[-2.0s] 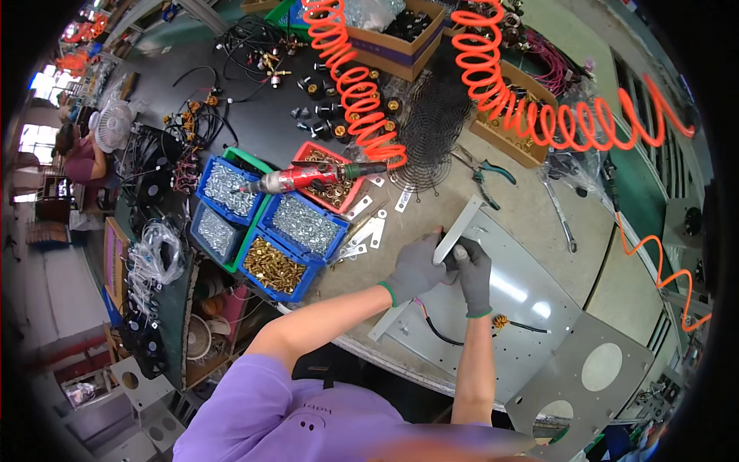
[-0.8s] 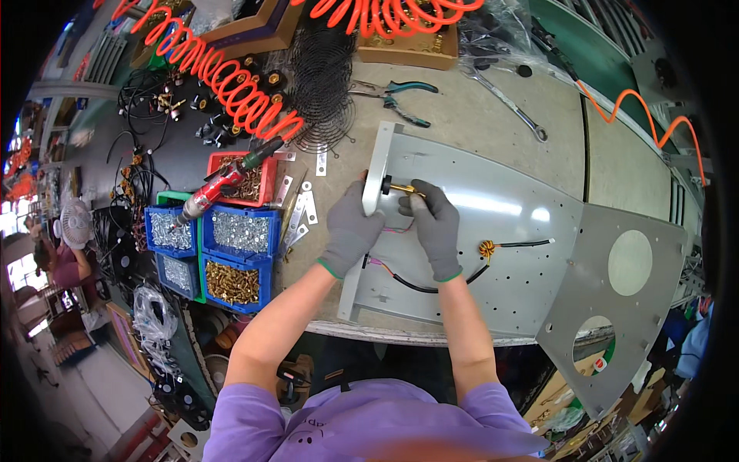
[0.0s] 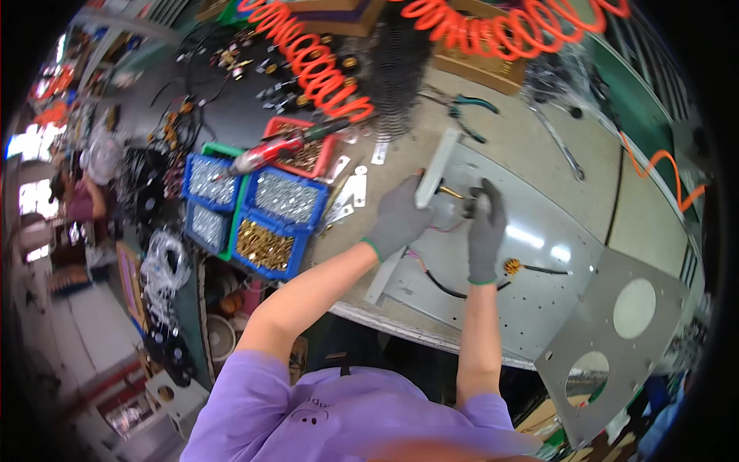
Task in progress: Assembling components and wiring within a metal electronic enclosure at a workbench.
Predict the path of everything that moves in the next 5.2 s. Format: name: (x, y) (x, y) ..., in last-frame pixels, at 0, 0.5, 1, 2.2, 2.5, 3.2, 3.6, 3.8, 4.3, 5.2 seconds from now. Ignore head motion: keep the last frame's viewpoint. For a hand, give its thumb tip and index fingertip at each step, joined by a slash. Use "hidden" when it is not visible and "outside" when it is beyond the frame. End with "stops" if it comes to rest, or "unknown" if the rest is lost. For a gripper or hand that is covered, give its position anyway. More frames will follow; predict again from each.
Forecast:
left hand: (428, 208)/(420, 172) (434, 212)/(426, 176) (440, 208)/(427, 176) (464, 206)/(457, 192) (470, 200)/(465, 192) (476, 205)/(462, 182) (441, 208)/(431, 180) (433, 207)/(426, 185) (425, 201)/(420, 185) (429, 202)/(421, 186)
right hand: (483, 199)/(482, 180) (454, 188)/(458, 178) (461, 185)/(460, 181) (256, 148)/(262, 139) (303, 127)/(311, 119) (297, 106)/(304, 96) (478, 174)/(486, 165) (477, 198)/(485, 191) (457, 204)/(455, 199) (471, 227)/(489, 227)

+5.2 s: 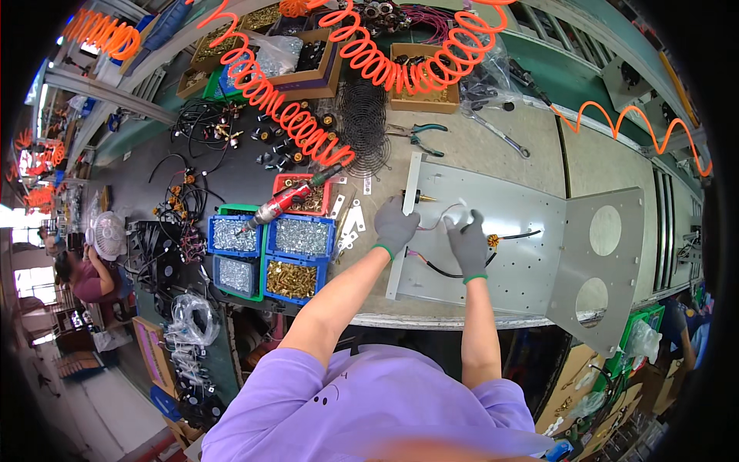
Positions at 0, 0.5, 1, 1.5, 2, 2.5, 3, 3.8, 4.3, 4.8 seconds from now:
right hand: (452, 222)/(467, 219) (432, 215)/(426, 202) (433, 205)/(431, 201) (431, 203)/(430, 195) (427, 202)/(424, 195) (424, 195)/(424, 200) (438, 194)/(433, 192) (425, 197)/(424, 206) (446, 189)/(435, 188) (441, 190)/(435, 190)

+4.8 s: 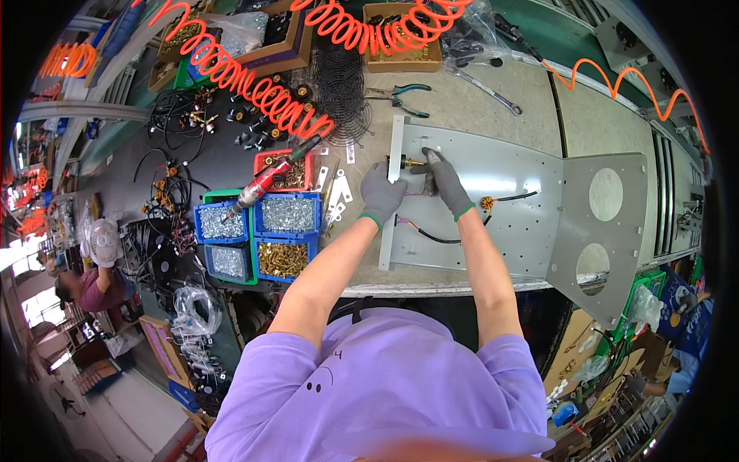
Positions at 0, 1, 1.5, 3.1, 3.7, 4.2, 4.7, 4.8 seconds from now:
silver combination wrench: (490, 91) (486, 90) (495, 110) (431, 138) (425, 131) (422, 191) (408, 185) (431, 132)
right hand: (428, 153)/(422, 152) (490, 101)/(495, 92) (480, 120)/(484, 121) (431, 148)/(431, 145) (420, 135)/(426, 141) (417, 155)/(424, 151) (424, 155)/(422, 158) (419, 139)/(423, 147)

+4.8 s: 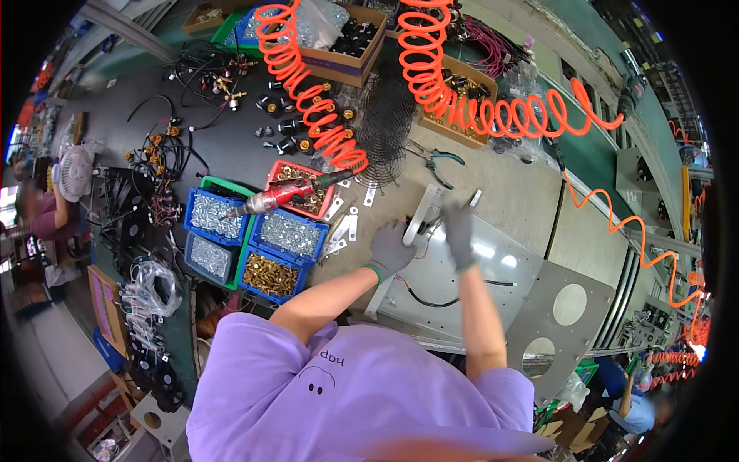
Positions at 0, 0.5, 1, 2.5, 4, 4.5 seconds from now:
silver combination wrench: (455, 216) (424, 244) (448, 198) (420, 242) (449, 186) (443, 217)
right hand: (434, 208)/(433, 214) (427, 215)/(435, 215) (436, 195)/(436, 205) (411, 219)/(414, 224) (466, 145)/(456, 159) (453, 180)/(448, 200)

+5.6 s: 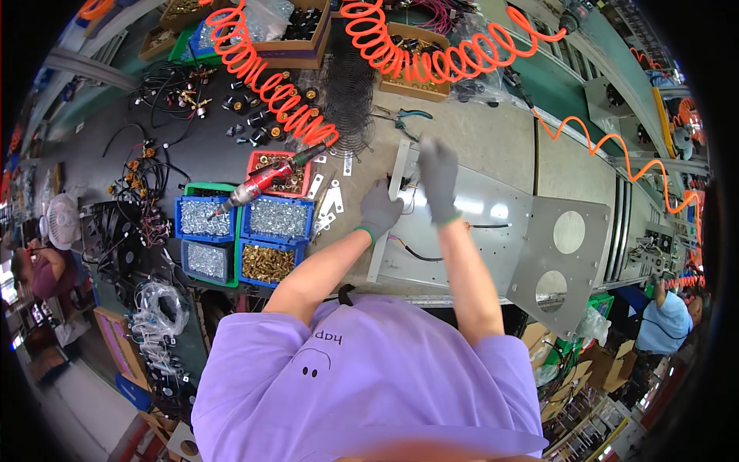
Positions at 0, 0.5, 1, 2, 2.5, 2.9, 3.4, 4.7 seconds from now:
silver combination wrench: (424, 171) (426, 156) (426, 178) (442, 122) (469, 138) stops
black round socket connector with brass core: hidden hidden hidden hidden hidden hidden (300, 96) (410, 168)
left hand: (400, 200)/(389, 183) (401, 200)/(390, 183) (403, 202)/(389, 176) (394, 202)/(385, 184) (392, 206)/(381, 184) (341, 142)/(334, 121) (316, 160)/(308, 147) (388, 239)/(393, 231)
right hand: (428, 136)/(429, 151) (437, 113)/(433, 133) (432, 146)/(424, 164) (423, 106)/(422, 115) (428, 126)/(438, 127) (362, 117)/(358, 95) (315, 124)/(309, 93) (407, 185)/(421, 157)

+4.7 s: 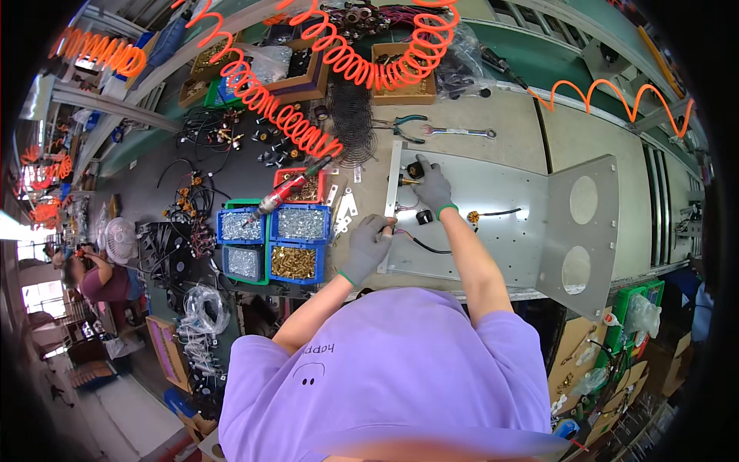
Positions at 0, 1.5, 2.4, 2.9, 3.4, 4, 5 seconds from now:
black round socket connector with brass core: (415, 170) (381, 216) (367, 214) (373, 211) (383, 204) (406, 167) (401, 171)
left hand: (388, 229)/(393, 222) (382, 224)/(374, 219) (366, 215)/(366, 217) (368, 213)/(368, 215) (377, 204)/(382, 208) (375, 164)/(379, 170) (392, 173)/(386, 175)
right hand: (415, 185)/(423, 157) (390, 217)/(390, 213) (381, 221)/(385, 198) (381, 218)/(383, 199) (388, 212)/(389, 188) (404, 169)/(410, 159) (399, 174)/(401, 162)

